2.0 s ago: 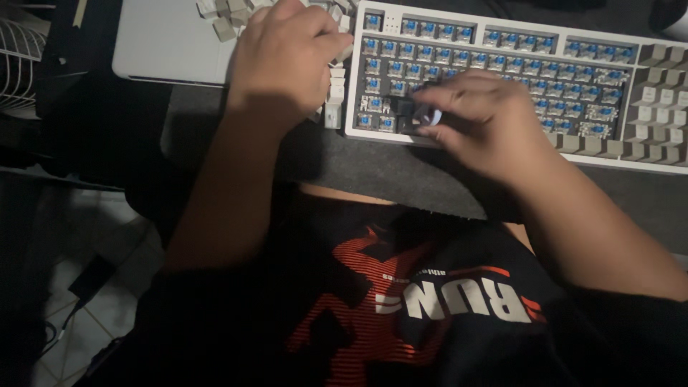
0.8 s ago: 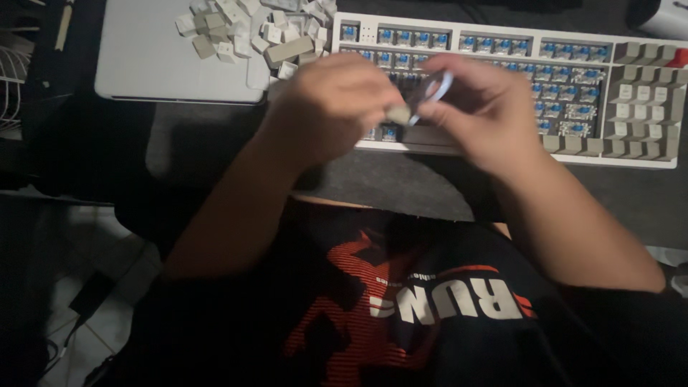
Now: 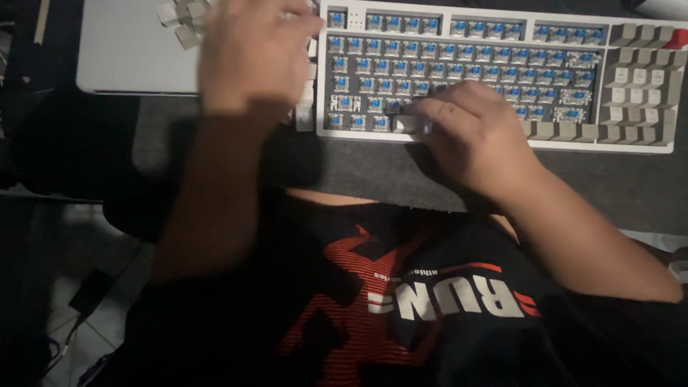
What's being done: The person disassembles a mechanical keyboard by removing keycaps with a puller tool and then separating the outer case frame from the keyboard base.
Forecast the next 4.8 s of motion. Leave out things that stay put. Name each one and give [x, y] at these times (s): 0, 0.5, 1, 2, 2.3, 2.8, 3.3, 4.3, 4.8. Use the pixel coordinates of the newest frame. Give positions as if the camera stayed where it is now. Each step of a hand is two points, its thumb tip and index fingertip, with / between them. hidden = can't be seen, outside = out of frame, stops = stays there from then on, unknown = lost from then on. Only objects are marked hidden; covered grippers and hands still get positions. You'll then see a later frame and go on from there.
light blue ring keycap puller: [426, 123] [468, 93] [445, 113] [503, 121] [514, 120] [554, 105] [577, 89] [631, 50] [687, 57]
long white spacebar keycap: [441, 127] [469, 116] [449, 123] [444, 123] [444, 127] [452, 127] [447, 128] outside [290, 7]
left hand: [282, 47]/[312, 28] [400, 122]/[416, 71] [415, 153]/[425, 117] [408, 138]/[411, 116] [405, 142]/[409, 120] [404, 139]/[412, 120] [409, 136]/[415, 117] [315, 36]/[304, 0] [255, 39]/outside
right hand: [430, 132]/[420, 110] [457, 105]/[468, 75] [443, 129]/[443, 95] [504, 137]/[497, 104] [497, 140]/[501, 104] [530, 118]/[525, 105] [489, 153]/[493, 130] [624, 67]/[613, 29] [665, 65]/[664, 38]

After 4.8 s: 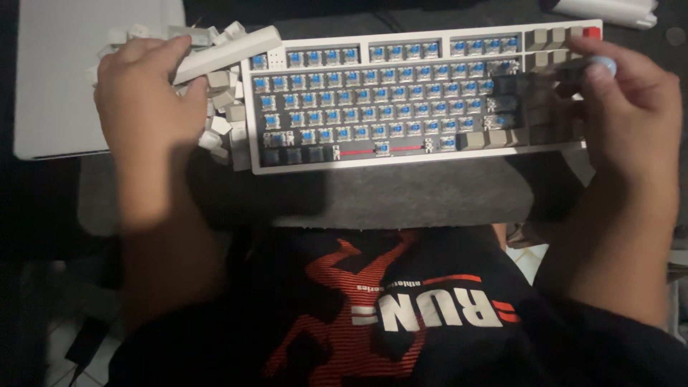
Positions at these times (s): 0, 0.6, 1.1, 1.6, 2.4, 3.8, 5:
light blue ring keycap puller: [595, 69] [503, 123] [487, 140] [486, 140] [484, 139] [534, 105] [504, 134]
gray keycap: [497, 138] [497, 138] [497, 138] [497, 138] [497, 138] [497, 138] [479, 135]
left hand: [201, 83]/[184, 43] [328, 105]/[331, 75] [369, 137]/[372, 112] [374, 165]/[378, 121] [366, 172]/[381, 119] [196, 70]/[206, 69] [258, 80]/[275, 59]
right hand: [577, 77]/[573, 53] [493, 122]/[505, 121] [484, 134]/[499, 139] [474, 153]/[490, 152] [473, 151]/[479, 122] [527, 133]/[536, 86] [499, 141]/[503, 122]

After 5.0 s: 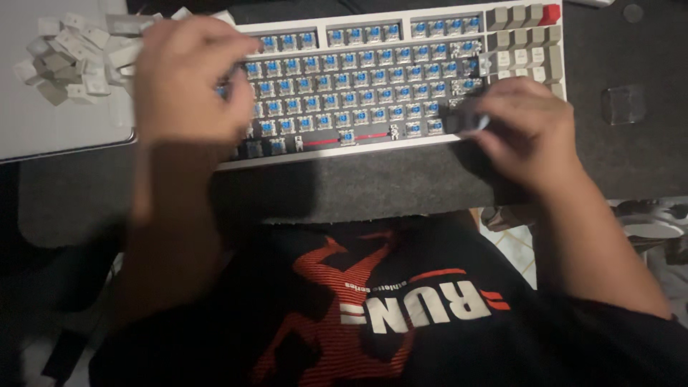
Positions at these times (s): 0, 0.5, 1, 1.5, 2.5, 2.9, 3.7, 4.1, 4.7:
light blue ring keycap puller: [476, 123] [422, 114] [465, 119] [505, 117] [511, 105] [506, 110] [594, 77] [428, 104] hidden
gray keycap: [456, 125] [403, 144] hidden hidden hidden hidden hidden hidden hidden
gray keycap: [483, 125] [483, 125] [483, 125] [483, 125] [483, 125] [485, 118] [548, 89] [404, 138] hidden
left hand: [220, 73]/[238, 51] [385, 150]/[391, 121] [257, 83]/[256, 103] [127, 81]/[126, 49] [300, 84]/[307, 61] [317, 89]/[324, 63] [311, 89]/[317, 61] [409, 146]/[418, 122] [97, 38]/[103, 12]
right hand: [472, 129]/[475, 111] [419, 131]/[416, 90] [462, 133]/[457, 101] [503, 128]/[500, 101] [505, 120]/[513, 93] [495, 125]/[499, 93] [556, 95]/[586, 67] [420, 126]/[426, 82] [547, 62]/[545, 50]

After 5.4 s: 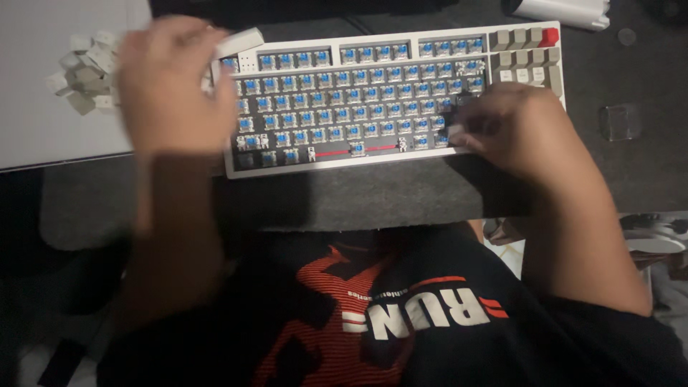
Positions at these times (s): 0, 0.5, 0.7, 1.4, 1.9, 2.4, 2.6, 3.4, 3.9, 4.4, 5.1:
light blue ring keycap puller: hidden [419, 119] [428, 110] [429, 129] [429, 137] [494, 94] [527, 20] [517, 35] [511, 44] [522, 29] [439, 150]
translucent white keycap: [457, 133] [311, 104] hidden hidden hidden hidden hidden hidden hidden hidden hidden
gray keycap: [501, 39] [501, 39] [501, 39] [501, 39] [501, 39] [501, 39] [501, 39] hidden hidden [493, 46] [294, 121]
left hand: [217, 75]/[217, 45] [321, 111]/[318, 95] [193, 82]/[179, 55] [156, 92]/[132, 62] [415, 150]/[420, 120] [422, 144]/[419, 93] [402, 144]/[403, 115] [266, 87]/[268, 71] [261, 98]/[271, 76] [298, 103]/[305, 85] [302, 119]/[291, 111]
right hand: [459, 139]/[464, 116] [401, 124]/[418, 95] [416, 118]/[430, 100] [424, 133]/[432, 118] [435, 156]/[435, 125] [486, 117]/[497, 80] [516, 37]/outside [507, 57]/[495, 44] [501, 57]/[494, 45] [506, 53]/[535, 37] [444, 153]/[449, 151]

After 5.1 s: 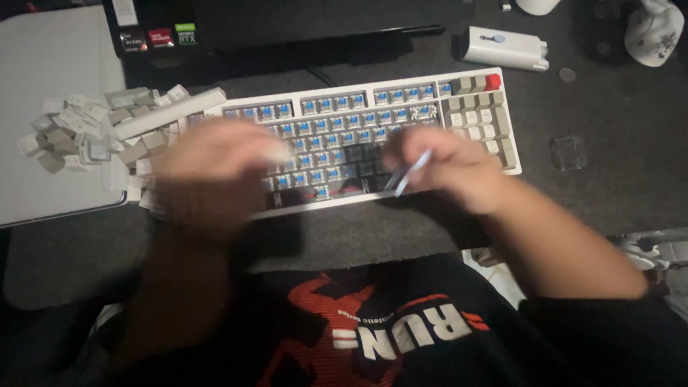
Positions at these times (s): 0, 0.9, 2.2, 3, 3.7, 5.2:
light blue ring keycap puller: [411, 172] hidden [517, 49] [372, 194] hidden [494, 50]
gray keycap: [464, 84] hidden hidden [363, 208] hidden hidden
left hand: [286, 151]/[274, 144] [93, 149]/[91, 121] [276, 164]/[275, 132] [363, 203]/[349, 201] [117, 144]/[116, 123] [216, 141]/[225, 111]
right hand: [415, 175]/[420, 172] [488, 90]/[481, 74] [522, 56]/[525, 58] [376, 199]/[400, 197] [496, 79]/[497, 68] [508, 61]/[510, 65]

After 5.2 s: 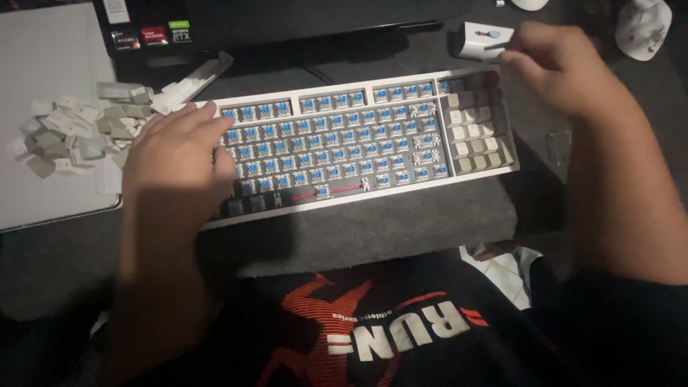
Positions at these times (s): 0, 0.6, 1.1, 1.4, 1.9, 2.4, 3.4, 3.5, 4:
white mechanical keyboard: [348, 144] [348, 144] [348, 144] [348, 144] [358, 135] [368, 133] [363, 135] [363, 129] [402, 87]
light blue ring keycap puller: [497, 46] [504, 55] hidden hidden hidden hidden hidden [542, 108] [542, 108]
left hand: [214, 150]/[223, 118] [217, 147]/[225, 116] [204, 145]/[206, 114] [191, 130]/[180, 121] [228, 162]/[205, 143] [193, 98]/[189, 111] [237, 90]/[188, 87] [230, 87]/[191, 92] [239, 109]/[204, 74]
right hand: [511, 58]/[514, 61] [511, 60]/[515, 51] [493, 72]/[500, 66] [556, 42]/[564, 51] [517, 89]/[520, 75] [528, 59]/[513, 71] [492, 67]/[496, 71] [493, 61]/[498, 64] [575, 78]/[588, 33]

